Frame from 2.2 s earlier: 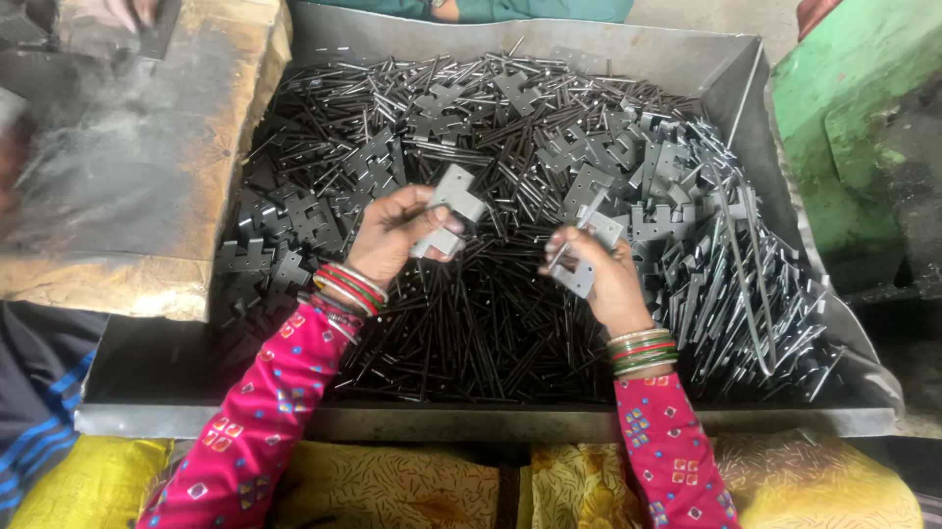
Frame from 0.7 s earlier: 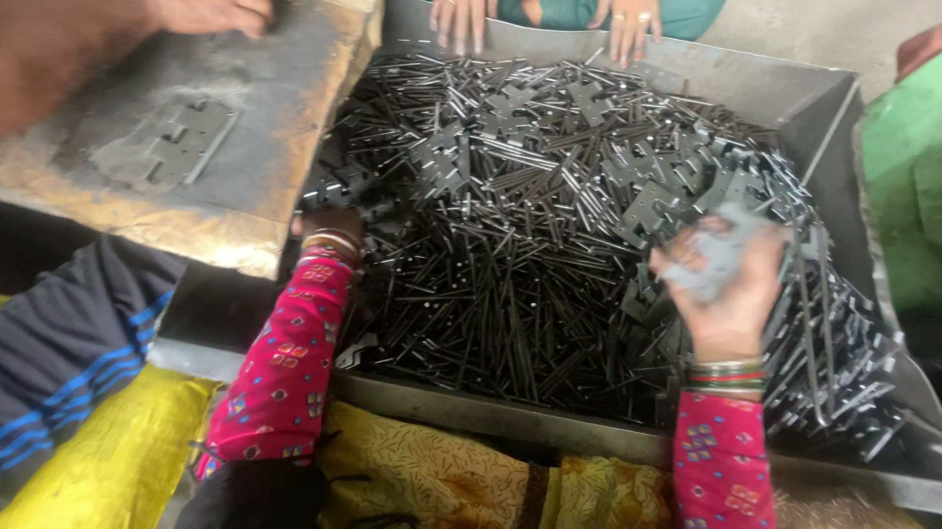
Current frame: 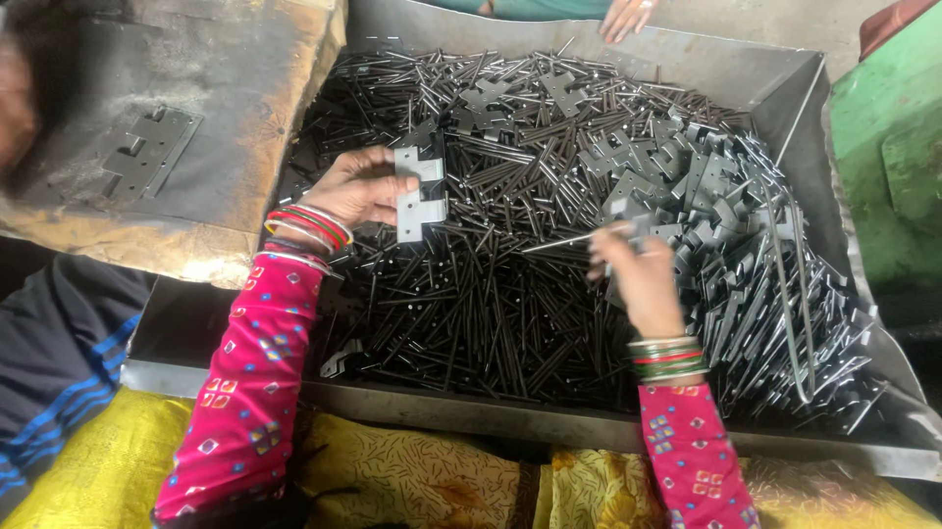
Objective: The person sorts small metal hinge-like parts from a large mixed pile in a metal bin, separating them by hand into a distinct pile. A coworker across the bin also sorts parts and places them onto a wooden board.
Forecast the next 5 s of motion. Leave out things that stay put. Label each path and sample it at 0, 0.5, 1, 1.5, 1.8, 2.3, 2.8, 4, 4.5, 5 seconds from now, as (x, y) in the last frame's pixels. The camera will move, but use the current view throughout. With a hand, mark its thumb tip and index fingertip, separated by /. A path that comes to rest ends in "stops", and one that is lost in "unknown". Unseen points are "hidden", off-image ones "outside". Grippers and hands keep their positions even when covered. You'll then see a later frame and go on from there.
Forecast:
steel hinge leaf with holes: (626, 242) (536, 255) (201, 105) (108, 151) stops
notched steel hinge leaf: (417, 193) (532, 261) (177, 103) (129, 153) (129, 153) (129, 153) (129, 153) hidden hidden hidden
steel hinge pin: (562, 241) (439, 216) (299, 188) (138, 155) stops
steel hinge leaf with holes: hidden hidden (661, 243) (628, 246) (674, 261) (491, 290) (509, 274) (175, 83) hidden hidden
notched steel hinge leaf: hidden hidden hidden hidden hidden (368, 200) (417, 191) (156, 82) hidden hidden
steel hinge leaf with holes: hidden hidden hidden hidden hidden hidden hidden hidden (611, 239) (609, 267)
left hand: (411, 178)/(413, 165) (528, 278)/(524, 249) (164, 117)/(164, 100) (338, 163)/(345, 159) (357, 250)/(352, 244) (375, 217)/(370, 203) (406, 156)/(415, 162) (133, 100)/(134, 86) (330, 178)/(325, 174) (340, 243)/(341, 249)
right hand: (599, 240)/(598, 240) (555, 239)/(526, 254) (636, 254)/(675, 257) (615, 245)/(616, 229) (702, 228)/(675, 220) (499, 307)/(505, 292) (498, 286)/(508, 279) (647, 241)/(669, 248) (604, 230)/(612, 227) (637, 222)/(598, 235)

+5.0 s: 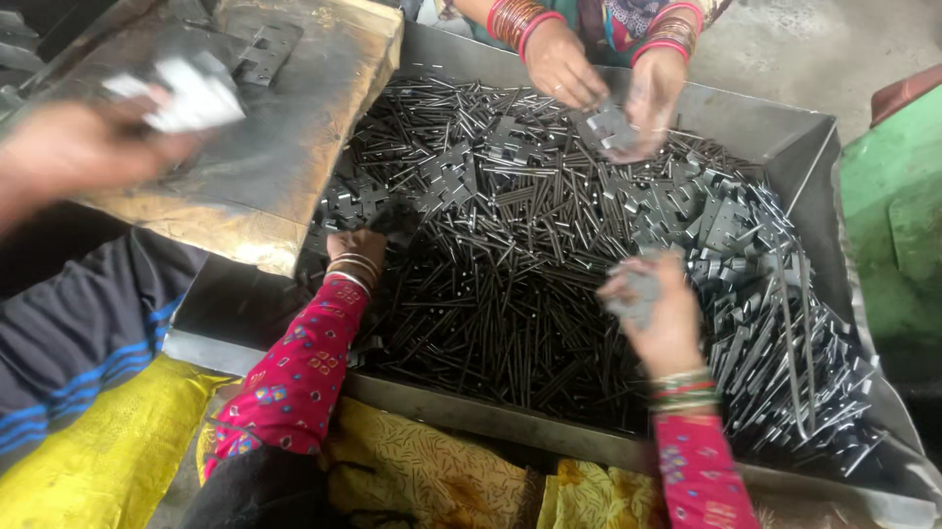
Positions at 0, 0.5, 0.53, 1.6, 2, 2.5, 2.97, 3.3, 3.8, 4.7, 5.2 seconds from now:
steel hinge leaf with holes: (633, 295) (490, 312) (492, 311) (543, 274) (541, 251) (251, 123) (256, 144) stops
notched steel hinge leaf: (386, 223) (409, 207) (413, 199) (530, 273) (532, 254) (389, 199) (231, 139) stops
steel hinge leaf with holes: hidden hidden hidden hidden hidden (597, 275) (715, 270) (570, 272) (516, 310) (629, 282) (605, 273)
notched steel hinge leaf: hidden hidden hidden hidden hidden hidden hidden (359, 206) (418, 219) (509, 217) (552, 277)
left hand: (373, 248)/(373, 253) (415, 226)/(400, 212) (423, 219)/(412, 204) (521, 286)/(524, 268) (521, 259)/(530, 236) (250, 137)/(241, 87) (384, 231)/(387, 214) (364, 237)/(365, 225) (417, 216)/(405, 213) (488, 199)/(490, 196) (530, 277)/(535, 260)
right hand: (666, 255)/(626, 264) (502, 332)/(500, 308) (501, 334)/(501, 310) (555, 284)/(554, 273) (624, 288)/(649, 291) (580, 274)/(591, 267) (797, 261)/(719, 254) (547, 289)/(553, 290) (500, 336)/(514, 326) (596, 273)/(581, 264) (588, 289)/(597, 276)

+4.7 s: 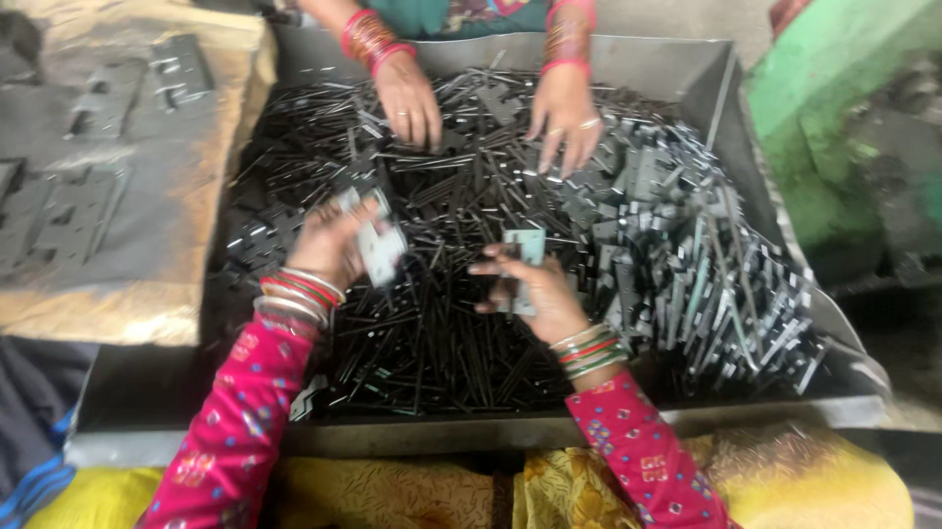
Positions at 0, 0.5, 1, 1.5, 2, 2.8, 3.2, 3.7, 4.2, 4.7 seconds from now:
steel hinge leaf with holes: (523, 269) (502, 263) (191, 122) (77, 103) (106, 144) (106, 144) (106, 144) hidden hidden hidden
notched steel hinge leaf: (372, 235) (456, 277) (183, 127) (62, 109) (76, 142) (76, 142) (76, 142) hidden hidden hidden
steel hinge leaf with holes: hidden hidden hidden hidden (608, 236) (437, 304) (504, 271) (456, 277) (429, 239) (259, 157)
notched steel hinge leaf: hidden hidden hidden hidden hidden (382, 256) (378, 239) (448, 276) (424, 245) (254, 162)
left hand: (376, 211)/(379, 207) (450, 277)/(451, 257) (220, 156)/(212, 140) (159, 127)/(125, 88) (301, 286)/(296, 278) (364, 258)/(369, 242) (376, 232)/(386, 227) (440, 280)/(442, 259) (403, 261)/(412, 221) (234, 205)/(242, 156)
right hand: (506, 259)/(492, 254) (503, 277)/(513, 261) (558, 281)/(578, 282) (552, 281)/(574, 280) (660, 224)/(602, 227) (436, 321)/(444, 314) (491, 255)/(467, 250) (551, 264)/(579, 263) (598, 283)/(631, 281) (602, 282)/(628, 278)

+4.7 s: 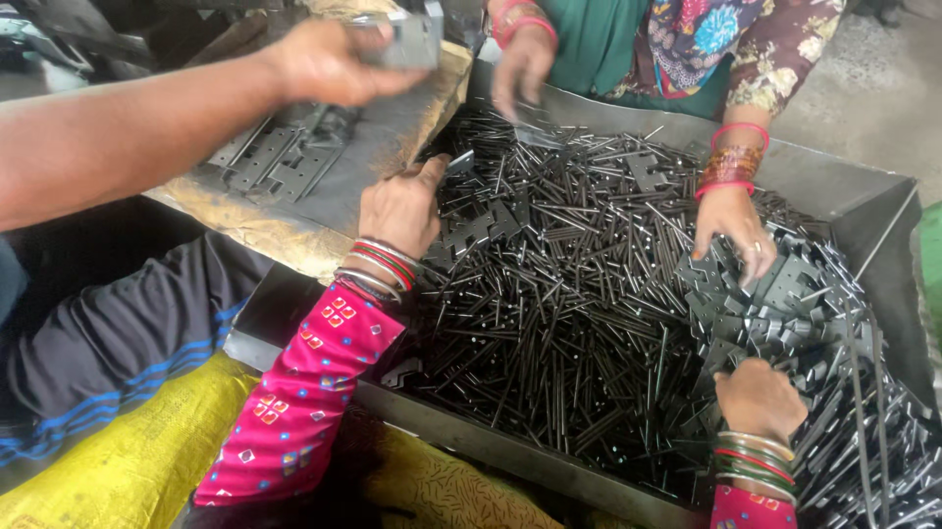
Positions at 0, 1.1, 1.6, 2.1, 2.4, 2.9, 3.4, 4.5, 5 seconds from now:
steel hinge leaf with holes: hidden hidden (701, 342) (686, 345) (543, 336) (691, 343) (592, 345) (454, 176) (381, 178)
notched steel hinge leaf: hidden hidden hidden hidden (502, 247) (522, 259) (584, 345) (447, 179) (366, 177)
left hand: (421, 196)/(444, 157) (282, 76)/(276, 77) (435, 272)/(434, 268) (400, 252)/(398, 257) (479, 224)/(488, 233) (513, 255)/(524, 243) (582, 359)/(575, 321) (417, 215)/(431, 178) (387, 183)/(372, 157)
right hand: (718, 374)/(748, 380) (724, 374)/(749, 376) (751, 332)/(721, 331) (662, 337)/(665, 319) (564, 358)/(563, 345) (678, 327)/(668, 327) (620, 320)/(591, 317) (657, 332)/(663, 323) (688, 318)/(664, 328)

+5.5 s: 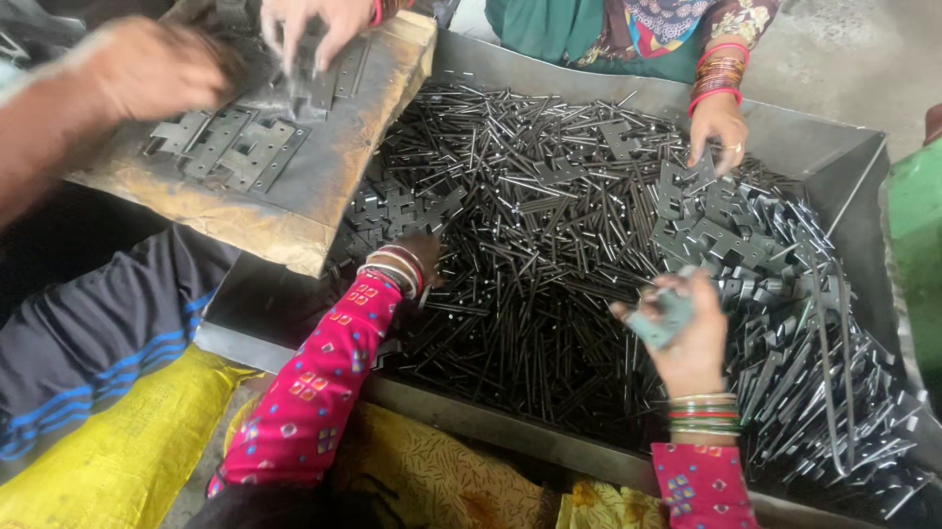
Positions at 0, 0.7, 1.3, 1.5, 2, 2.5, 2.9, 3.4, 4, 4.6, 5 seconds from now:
pair of long hooked metal rods: (835, 375) (835, 375) (835, 375) (835, 375) (835, 375) (835, 375) (854, 372) (874, 369) (924, 276) (483, 306) (445, 323)
steel hinge leaf with holes: (664, 313) (591, 323) (614, 317) (620, 315) (566, 286) (317, 82) hidden hidden hidden hidden hidden
notched steel hinge leaf: hidden hidden (499, 242) (547, 248) (557, 286) (307, 80) hidden hidden hidden hidden hidden
steel hinge pin: (602, 309) (574, 326) (590, 323) (604, 320) hidden hidden hidden hidden hidden hidden hidden
left hand: (442, 283)/(427, 272) (373, 241)/(363, 234) (496, 224)/(497, 213) (522, 238)/(530, 213) (540, 281)/(541, 257) (312, 93)/(305, 74) (534, 313)/(530, 292) (526, 364)/(526, 342) (523, 358)/(520, 347) (520, 368)/(514, 359) (490, 353)/(496, 310)
right hand: (704, 272)/(677, 286) (566, 310)/(556, 307) (593, 305)/(582, 290) (615, 294)/(590, 289) (618, 281)/(580, 276) (605, 282)/(583, 275) (625, 288)/(628, 277) (826, 365)/(849, 374) (840, 352)/(870, 346) (532, 349)/(535, 296) (530, 372)/(512, 325)

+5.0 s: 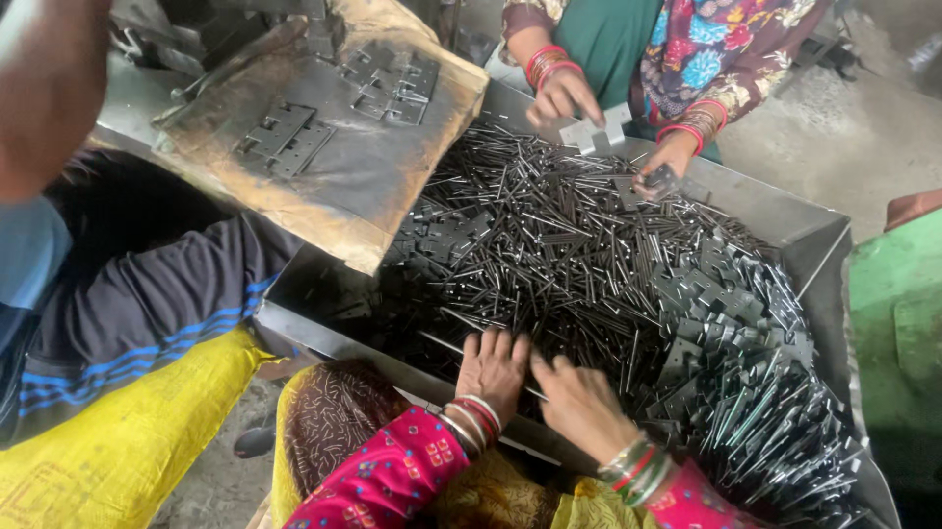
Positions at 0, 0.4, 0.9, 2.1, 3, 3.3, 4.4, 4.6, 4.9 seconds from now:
pair of long hooked metal rods: (478, 338) (469, 286) (480, 334) hidden (496, 300) hidden hidden hidden (452, 297)
left hand: (515, 370)/(524, 332) (469, 284)/(469, 255) (519, 350)/(515, 321) (483, 258)/(487, 231) (553, 312)/(544, 308) (416, 251)/(400, 251) (426, 263)/(417, 257) (428, 255)/(421, 258) (490, 282)/(496, 283)
right hand: (548, 392)/(536, 348) (487, 302)/(487, 277) (555, 378)/(532, 340) (495, 301)/(494, 298) (601, 343)/(578, 306) (460, 280)/(464, 279) (468, 292)/(469, 290) (469, 287)/(472, 290) (532, 322)/(535, 323)

